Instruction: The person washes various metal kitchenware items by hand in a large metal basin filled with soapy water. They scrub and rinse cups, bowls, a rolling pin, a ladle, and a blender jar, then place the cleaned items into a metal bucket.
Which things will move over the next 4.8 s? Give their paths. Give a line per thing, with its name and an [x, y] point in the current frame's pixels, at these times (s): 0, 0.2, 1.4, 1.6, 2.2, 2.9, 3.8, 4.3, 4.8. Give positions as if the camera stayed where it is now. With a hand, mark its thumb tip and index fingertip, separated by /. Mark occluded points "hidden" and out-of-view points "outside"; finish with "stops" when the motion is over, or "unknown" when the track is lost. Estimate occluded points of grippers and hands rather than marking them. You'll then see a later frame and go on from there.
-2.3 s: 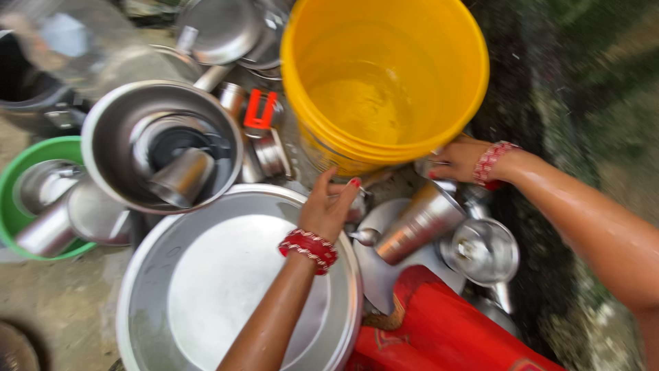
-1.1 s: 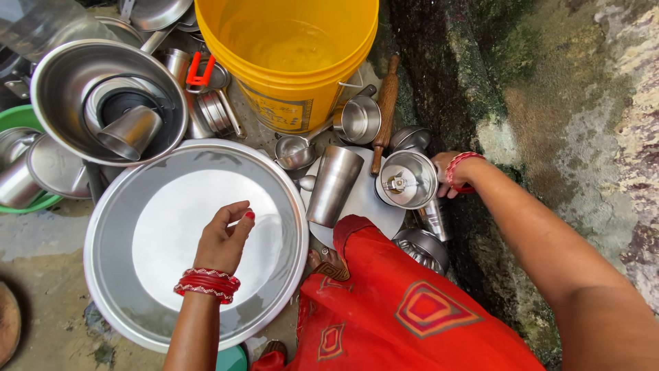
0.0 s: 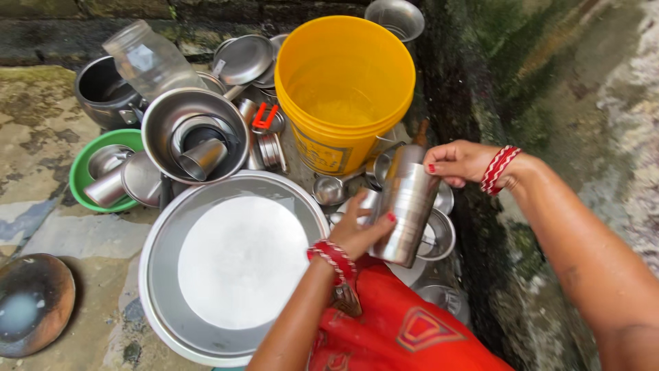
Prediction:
tall banded steel tumbler: [406, 206] [390, 210] [246, 276] [265, 257] [244, 264] [235, 256] [236, 238] [194, 249] [253, 252]
left hand: [388, 221]/[361, 194] [401, 207]/[380, 196] [201, 262]/[206, 272] [193, 258]/[212, 271] [235, 266]/[222, 264] [187, 254]/[211, 243] [175, 241]/[199, 229] [156, 246]/[162, 246] [216, 265]/[172, 297]
right hand: [428, 168]/[428, 178] [410, 164]/[405, 170] [222, 267]/[221, 264] [210, 299]/[196, 263] [232, 236]/[240, 232] [233, 255]/[223, 260] [222, 243]/[219, 246] [218, 256]/[216, 252] [255, 225]/[259, 233]

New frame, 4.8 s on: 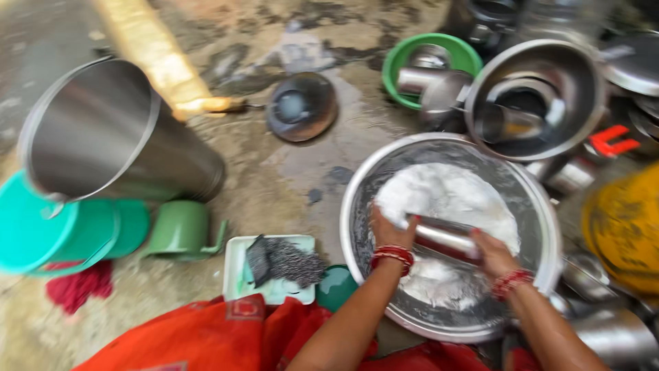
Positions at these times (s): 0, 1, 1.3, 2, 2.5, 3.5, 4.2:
tall banded steel tumbler: [445, 240] [416, 244] [431, 229] [296, 156] [248, 177] stops
tall plain steel tumbler: [608, 338] [608, 338] [608, 338] [608, 338] [558, 314] [418, 229] [434, 237]
left hand: [418, 219]/[371, 203] [441, 216]/[423, 208] [414, 187]/[440, 202] [310, 154]/[251, 137] [265, 175]/[207, 166] [417, 189]/[410, 206] [410, 233]/[407, 240]
right hand: [476, 228]/[464, 233] [481, 223]/[463, 228] [456, 220]/[455, 193] [597, 298]/[624, 290] [618, 320]/[628, 319] [413, 239]/[422, 210] [449, 207]/[451, 213]

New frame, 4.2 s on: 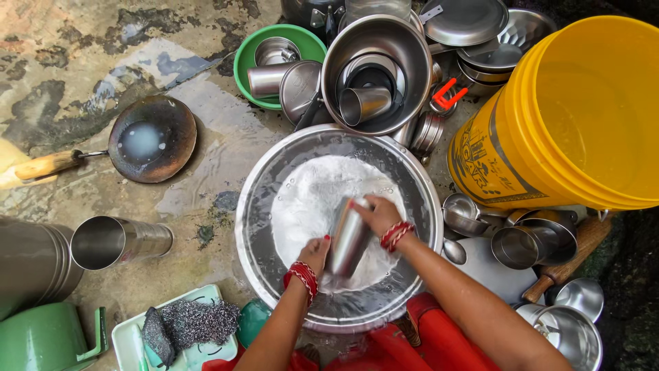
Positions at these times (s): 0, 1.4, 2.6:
tall plain steel tumbler: [348, 239] [370, 206] [340, 265]
left hand: [328, 234]/[328, 239] [337, 182]/[350, 180] [322, 203]/[349, 209]
right hand: [354, 202]/[358, 206] [360, 195]/[349, 183] [376, 199]/[362, 208]

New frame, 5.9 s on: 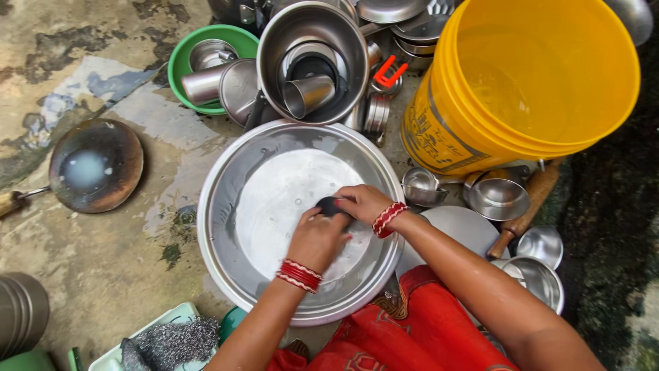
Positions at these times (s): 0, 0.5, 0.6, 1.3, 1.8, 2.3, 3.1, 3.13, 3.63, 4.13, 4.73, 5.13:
medium dark steel tumbler: [332, 209] [286, 244] [297, 234] [307, 196] [308, 208] [311, 196] [309, 221] [309, 230] outside hidden hidden hidden
small steel cup: [308, 95] [308, 95] [308, 95] [308, 95] [308, 95] [308, 95] [308, 95] [308, 95] [308, 95] [297, 99] [298, 244] [291, 225]
left hand: [352, 234]/[340, 223] [278, 211]/[281, 231] [283, 204]/[289, 215] [283, 210]/[295, 220] [307, 186]/[280, 191] [300, 173]/[277, 190] [302, 222]/[299, 203] [310, 225]/[297, 199] outside unknown
right hand: [343, 199]/[341, 198] [294, 257]/[279, 219] [294, 260]/[291, 203] [305, 195]/[310, 196] [303, 200]/[293, 200] [306, 189]/[293, 191] [335, 174]/[327, 178] [329, 179]/[324, 183] [299, 152]/[289, 127] [310, 112]/[312, 87] [349, 174]/[346, 173] [287, 236]/[279, 197]

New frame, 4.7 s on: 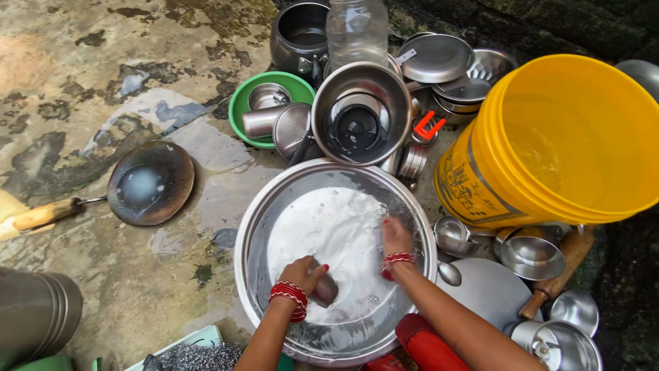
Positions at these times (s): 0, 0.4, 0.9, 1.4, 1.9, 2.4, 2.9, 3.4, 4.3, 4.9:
small steel cup: [322, 286] [321, 267] [327, 286] [329, 252] [334, 242] [330, 244] [310, 266] [324, 245] [344, 194] [376, 194]
smooth rounded steel tumbler: [259, 123] [259, 123] [259, 123] [259, 123] [259, 123] [259, 123] [259, 123] [259, 123] [259, 124] [281, 216]
left hand: [325, 270]/[313, 265] [312, 236]/[312, 250] [313, 256]/[311, 262] [314, 225]/[318, 227] [314, 214]/[317, 218] [313, 223]/[320, 228] [301, 241]/[296, 250] [307, 229]/[317, 233] [266, 139]/[270, 107] [285, 231]/[255, 200]
right hand: [378, 223]/[374, 221] [315, 277]/[313, 238] [333, 247]/[342, 258] [317, 278]/[315, 255] [324, 265]/[318, 253] [324, 263]/[326, 257] [380, 213]/[372, 219] [325, 233]/[329, 214] [339, 212]/[341, 187] [335, 246]/[331, 234]

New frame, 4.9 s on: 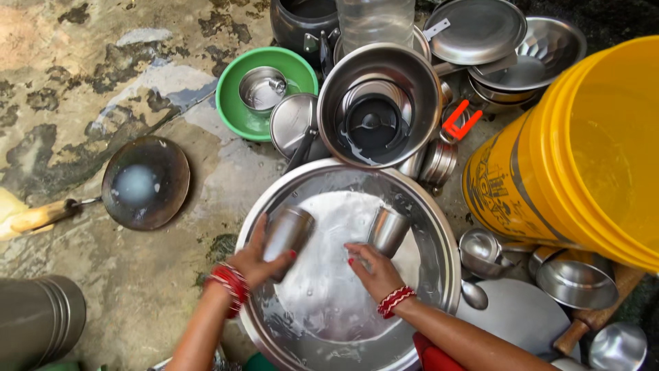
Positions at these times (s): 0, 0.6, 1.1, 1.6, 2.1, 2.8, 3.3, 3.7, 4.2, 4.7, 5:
smooth rounded steel tumbler: [285, 240] [345, 297] [358, 297] [366, 291] [359, 262] [362, 250] [339, 239] [328, 235] [336, 229] [323, 236] [321, 241]
slim steel tumbler: [412, 164] [412, 164] [412, 164] [412, 164] [412, 164] [412, 164] [412, 164] [412, 164] [403, 152] [395, 141] [418, 131]
left hand: [292, 252]/[260, 210] [340, 254]/[329, 251] [327, 230]/[330, 252] [342, 282]/[362, 296] [341, 241]/[348, 238] [346, 229]/[350, 222] [341, 233]/[300, 216] [308, 240]/[287, 229] [337, 217]/[329, 207] [346, 225]/[341, 215] [371, 257]/[365, 242]
right hand: [350, 266]/[346, 249] [391, 258]/[384, 253] [353, 286]/[346, 258] [362, 248]/[374, 257] [342, 264]/[337, 255] [342, 259]/[337, 243] [375, 247]/[368, 236] [436, 129]/[442, 112] [398, 126]/[404, 111] [398, 139]/[406, 107] [430, 137]/[441, 131]

